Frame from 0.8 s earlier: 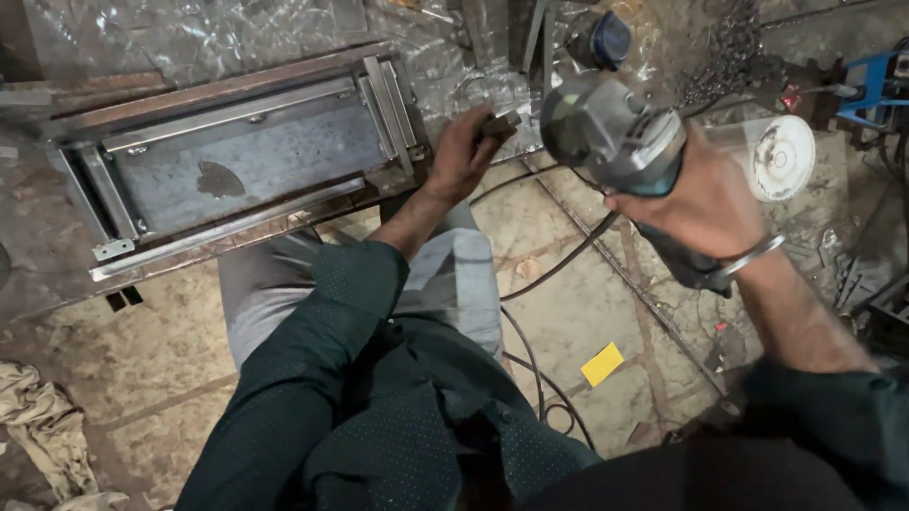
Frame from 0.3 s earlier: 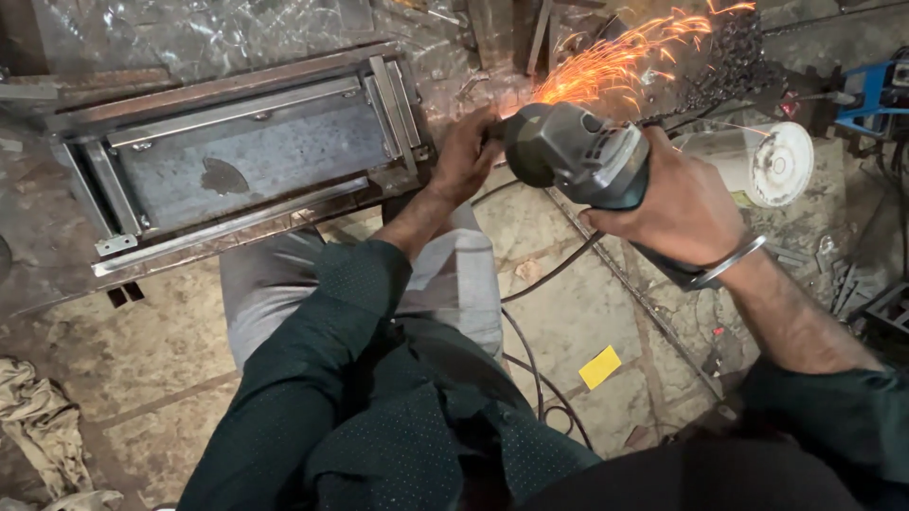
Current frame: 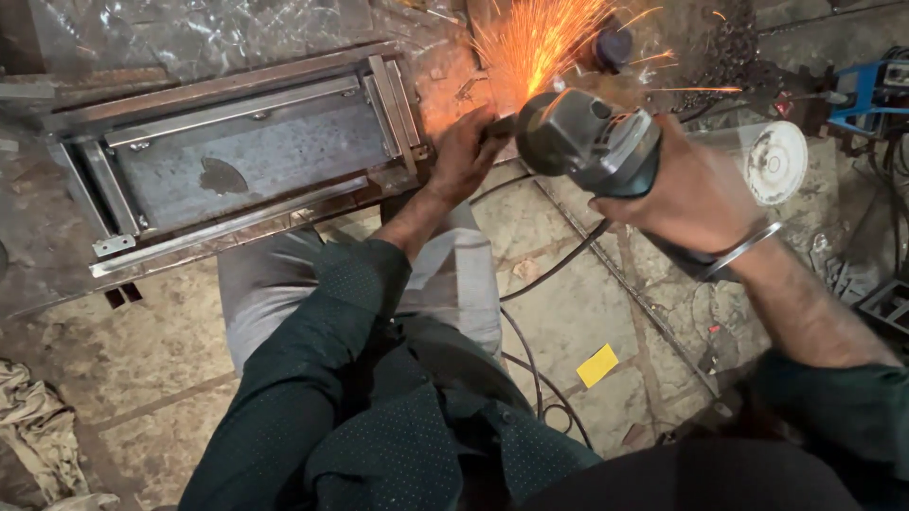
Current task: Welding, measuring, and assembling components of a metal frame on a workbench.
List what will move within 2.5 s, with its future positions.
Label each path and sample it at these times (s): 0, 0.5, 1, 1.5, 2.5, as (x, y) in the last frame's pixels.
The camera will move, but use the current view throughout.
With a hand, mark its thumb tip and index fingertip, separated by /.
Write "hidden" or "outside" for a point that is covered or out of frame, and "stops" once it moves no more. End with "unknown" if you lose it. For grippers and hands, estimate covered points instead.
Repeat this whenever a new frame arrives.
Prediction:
teal and silver angle grinder: (625, 162) (643, 166) (641, 152) (634, 143) (652, 180)
small metal piece: (501, 126) (505, 119) (506, 122) (502, 121) (562, 183)
left hand: (503, 136)/(494, 129) (503, 132)/(501, 112) (511, 133)/(499, 126) (510, 130)/(505, 122) (566, 223)/(562, 178)
right hand: (600, 207)/(652, 134) (614, 212)/(668, 140) (613, 205)/(671, 118) (608, 191)/(670, 113) (678, 158)/(650, 156)

